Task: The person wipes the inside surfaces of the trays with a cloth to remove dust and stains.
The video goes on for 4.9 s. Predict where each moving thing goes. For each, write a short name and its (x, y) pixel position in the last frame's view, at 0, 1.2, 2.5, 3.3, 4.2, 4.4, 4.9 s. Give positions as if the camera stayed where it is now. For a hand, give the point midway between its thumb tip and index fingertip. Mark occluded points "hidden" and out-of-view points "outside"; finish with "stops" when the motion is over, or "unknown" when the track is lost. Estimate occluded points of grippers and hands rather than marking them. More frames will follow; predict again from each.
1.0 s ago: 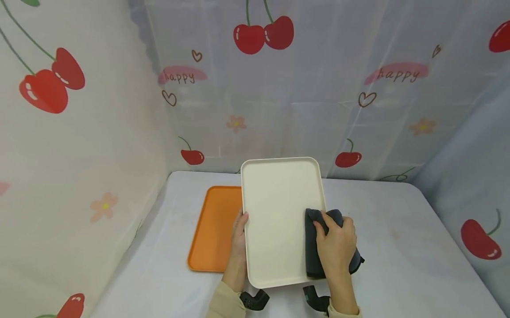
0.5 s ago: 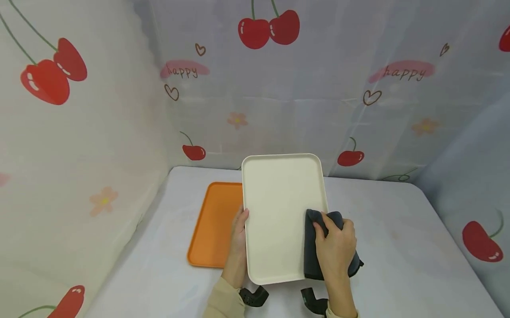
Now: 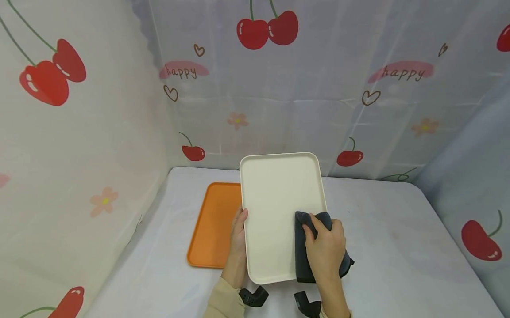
dark gray cloth: (320, 246) (283, 255) (298, 254) (332, 251) (330, 250) (328, 250) (315, 253)
right hand: (310, 221) (269, 231) (284, 229) (322, 225) (320, 224) (319, 224) (304, 227)

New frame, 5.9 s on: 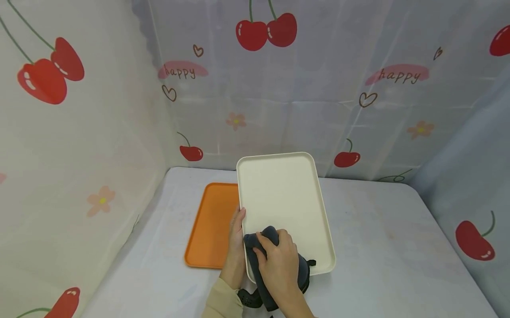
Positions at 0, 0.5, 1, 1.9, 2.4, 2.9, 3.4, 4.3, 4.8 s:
dark gray cloth: (273, 266) (274, 266) (282, 265) (331, 256) (330, 256) (328, 257) (320, 258) (284, 269) (277, 276)
right hand: (258, 242) (259, 242) (267, 240) (321, 230) (321, 230) (319, 231) (310, 233) (268, 245) (258, 253)

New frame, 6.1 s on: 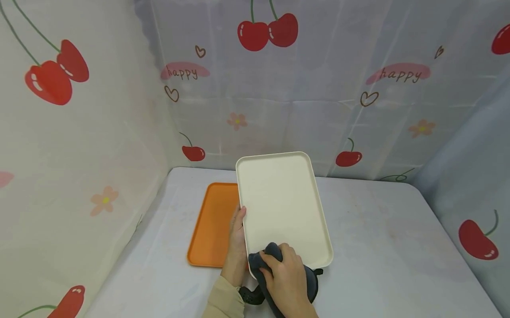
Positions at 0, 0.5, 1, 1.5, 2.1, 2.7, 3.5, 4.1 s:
cream tray: (283, 215) (281, 213) (281, 215) (280, 214) (282, 217) (299, 227) (304, 232) (304, 233)
dark gray cloth: (282, 281) (303, 277) (336, 274) (342, 269) (384, 257) (388, 259) (381, 261) (381, 262)
left hand: (249, 200) (247, 200) (248, 201) (246, 200) (249, 201) (270, 206) (276, 213) (245, 201)
right hand: (263, 262) (286, 256) (320, 251) (331, 244) (382, 233) (384, 235) (380, 237) (379, 237)

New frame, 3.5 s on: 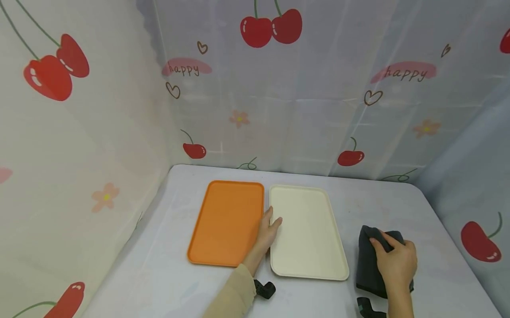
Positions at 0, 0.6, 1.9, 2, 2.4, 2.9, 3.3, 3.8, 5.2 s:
orange tray: (229, 223) (229, 223) (229, 223) (229, 223) (228, 223) (229, 224) (231, 225) (228, 222) (275, 219)
dark gray cloth: (383, 261) (383, 262) (378, 263) (379, 263) (378, 265) (378, 265) (376, 266) (376, 266) (331, 198)
left hand: (278, 212) (246, 199) (196, 213) (198, 213) (202, 215) (199, 213) (204, 208) (199, 205) (237, 198)
right hand: (382, 238) (381, 238) (377, 238) (377, 239) (376, 240) (376, 240) (374, 241) (374, 241) (332, 175)

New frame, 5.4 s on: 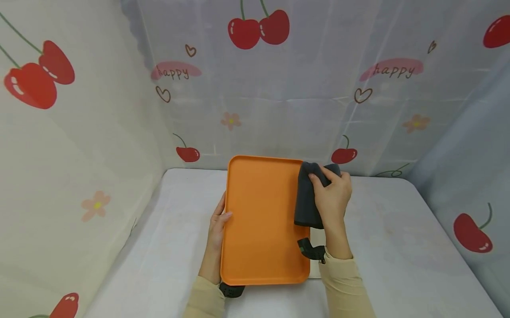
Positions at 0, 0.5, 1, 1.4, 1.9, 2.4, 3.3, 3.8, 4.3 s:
orange tray: (266, 220) (270, 222) (272, 222) (275, 224) (279, 226) (283, 227) (281, 226) (274, 223) (272, 221)
dark gray cloth: (318, 195) (317, 196) (316, 195) (306, 195) (289, 194) (272, 196) (273, 198) (286, 198) (307, 200)
left hand: (231, 200) (235, 201) (238, 203) (241, 203) (246, 206) (249, 206) (247, 206) (239, 204) (236, 202)
right hand: (318, 171) (315, 170) (312, 169) (300, 169) (280, 168) (262, 170) (263, 172) (278, 173) (301, 174)

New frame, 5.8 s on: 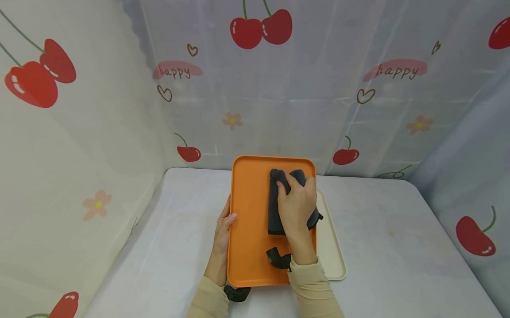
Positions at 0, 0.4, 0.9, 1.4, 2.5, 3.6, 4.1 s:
dark gray cloth: (291, 202) (277, 205) (263, 210) (262, 211) (285, 210) (308, 209) (295, 211)
right hand: (284, 176) (267, 179) (253, 184) (249, 186) (277, 183) (302, 184) (287, 186)

